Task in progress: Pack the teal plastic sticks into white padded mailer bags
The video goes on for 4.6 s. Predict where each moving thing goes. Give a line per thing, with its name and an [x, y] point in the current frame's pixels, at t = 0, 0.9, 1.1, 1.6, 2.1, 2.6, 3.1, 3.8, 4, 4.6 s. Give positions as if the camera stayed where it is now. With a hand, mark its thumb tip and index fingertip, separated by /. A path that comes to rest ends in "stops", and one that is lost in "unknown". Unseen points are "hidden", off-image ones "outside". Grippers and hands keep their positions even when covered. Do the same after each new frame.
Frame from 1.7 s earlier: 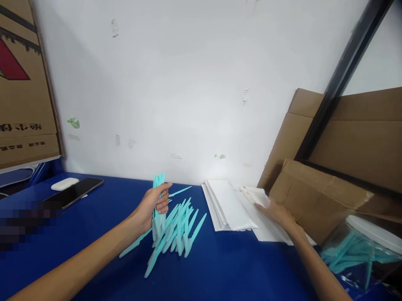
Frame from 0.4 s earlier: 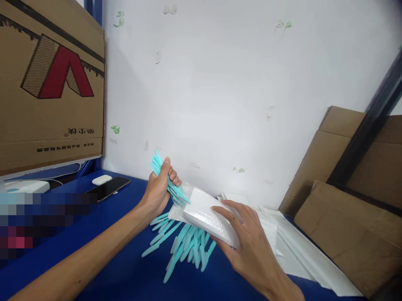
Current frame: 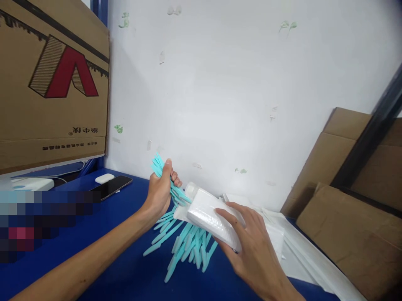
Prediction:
bundle of teal plastic sticks: [169, 182] [175, 174] [187, 162] [192, 147] [204, 153] [207, 157] [210, 163] hidden hidden hidden
white padded mailer bag: [225, 222] [230, 226] [235, 220] [239, 203] [232, 209] [229, 211] [230, 210] [229, 219] [227, 237] [252, 254]
left hand: [174, 157]/[170, 176] [183, 152]/[179, 175] [198, 140]/[191, 164] [201, 118]/[201, 145] [214, 136]/[217, 155] [215, 142]/[219, 161] [232, 159]/[215, 163] [237, 185]/[230, 189] [249, 194]/[243, 197] [267, 208]/[262, 201]
right hand: [222, 233]/[219, 210] [221, 234]/[213, 211] [230, 227]/[223, 205] [230, 211]/[230, 188] [229, 215]/[233, 193] [225, 217]/[232, 194] [224, 212]/[234, 194] [251, 207]/[257, 187] [264, 198]/[263, 185] [283, 204]/[277, 200]

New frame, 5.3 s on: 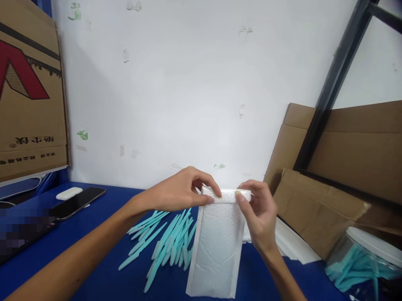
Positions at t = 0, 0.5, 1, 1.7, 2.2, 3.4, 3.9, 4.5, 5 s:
white padded mailer bag: [218, 242] [217, 245] [241, 233] [233, 246] [250, 217] [212, 230] [195, 228] [199, 221] [199, 221]
pile of teal plastic sticks: [165, 241] [165, 241] [165, 241] [165, 241] [160, 237] [151, 233] [145, 236] stops
stack of white padded mailers: [241, 227] [241, 227] [241, 227] [241, 227] [241, 227] [241, 227] [241, 227] [226, 218] [229, 218]
left hand: [216, 200]/[223, 201] [215, 195]/[219, 202] [221, 185]/[221, 192] [221, 194]/[229, 200] [218, 231]/[212, 214] [185, 220]/[179, 206] [176, 212]/[172, 204] [172, 203]/[169, 205] [173, 202]/[169, 207]
right hand: [240, 194]/[242, 190] [239, 197]/[236, 200] [243, 197]/[219, 198] [228, 206]/[219, 196] [258, 179]/[250, 179] [210, 189]/[205, 189] [185, 207]/[186, 201] [215, 192]/[218, 192] [227, 204]/[235, 203]

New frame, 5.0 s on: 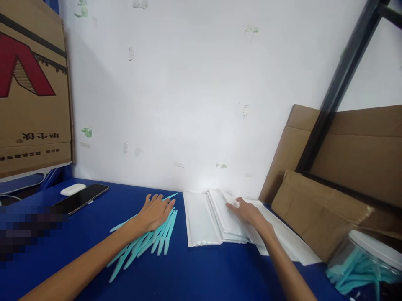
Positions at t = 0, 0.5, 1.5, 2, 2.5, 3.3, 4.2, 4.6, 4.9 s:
bundle of teal plastic sticks: hidden hidden [147, 187] [123, 221] [136, 211] [181, 205] [181, 207] [161, 185] [152, 195]
left hand: [175, 200]/[171, 205] [168, 196]/[165, 204] [150, 187]/[145, 187] [144, 217]/[134, 207] [154, 200]/[152, 198] [191, 197]/[190, 195] [188, 196]/[192, 196] [168, 184]/[174, 187] [157, 200]/[153, 203]
right hand: [228, 204]/[236, 203] [219, 200]/[230, 204] [238, 186]/[239, 192] [235, 188]/[236, 195] [231, 189]/[232, 196] [189, 212]/[182, 208] [182, 213]/[172, 220] [183, 212]/[176, 221] [183, 213]/[174, 224]

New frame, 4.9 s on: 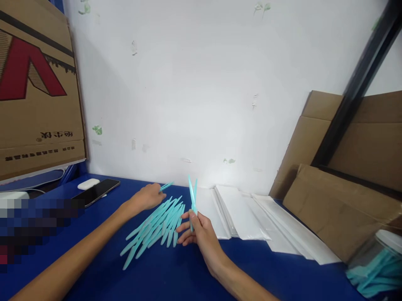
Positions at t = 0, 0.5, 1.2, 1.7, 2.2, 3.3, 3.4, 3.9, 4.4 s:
bundle of teal plastic sticks: [160, 190] [156, 198] [170, 185] [179, 195] [187, 206] [155, 191] [156, 197] [155, 199] [151, 194]
left hand: [165, 194]/[162, 197] [158, 208]/[154, 206] [184, 182]/[177, 189] [190, 185]/[182, 197] unknown
right hand: [191, 208]/[182, 218] [189, 209]/[180, 222] [192, 207]/[183, 214] [189, 209]/[183, 220] [193, 208]/[185, 220] [184, 220]/[177, 231] [182, 221]/[176, 233] [181, 224]/[173, 235] [180, 224]/[174, 237]

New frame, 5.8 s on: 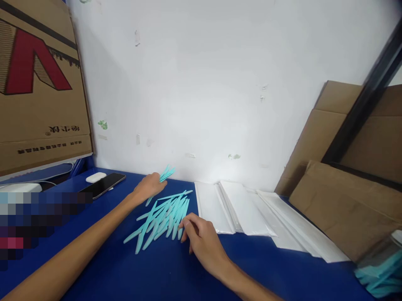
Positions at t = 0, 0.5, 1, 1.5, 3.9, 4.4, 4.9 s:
bundle of teal plastic sticks: [160, 180] [170, 190] [171, 187] [166, 178] [200, 218] [202, 222] [186, 198]
left hand: [166, 183]/[160, 187] [176, 199]/[167, 195] [184, 199]/[173, 200] [183, 171]/[183, 181] [220, 224]/[210, 226] [223, 223]/[211, 228] [207, 194]/[202, 187]
right hand: [185, 218]/[177, 229] [184, 219]/[177, 230] [198, 205]/[197, 186] [201, 202]/[201, 215] [201, 206]/[187, 212] [199, 208]/[188, 212] [205, 199]/[185, 208]

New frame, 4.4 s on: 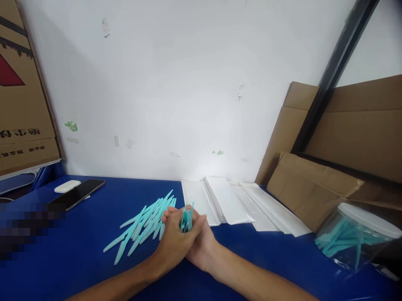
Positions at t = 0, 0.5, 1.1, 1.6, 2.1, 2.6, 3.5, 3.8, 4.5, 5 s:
white padded mailer bag: [274, 209] [274, 209] [274, 209] [274, 209] [275, 199] [275, 192] [204, 206] [199, 207] [199, 240] [210, 238]
bundle of teal plastic sticks: [187, 219] [170, 198] [170, 195] [158, 203] [157, 204] [157, 205] [141, 185] [143, 187] [163, 198] [164, 195]
left hand: [207, 217]/[196, 224] [190, 192]/[186, 185] [184, 182]/[184, 192] [168, 176]/[155, 191] [166, 179]/[153, 192] [166, 177]/[153, 191] [138, 162]/[132, 176] [140, 162]/[141, 175] [171, 173]/[177, 182] [170, 175]/[181, 180]
right hand: [184, 206]/[173, 211] [189, 197]/[170, 208] [173, 209]/[167, 215] [174, 214]/[177, 210] unknown

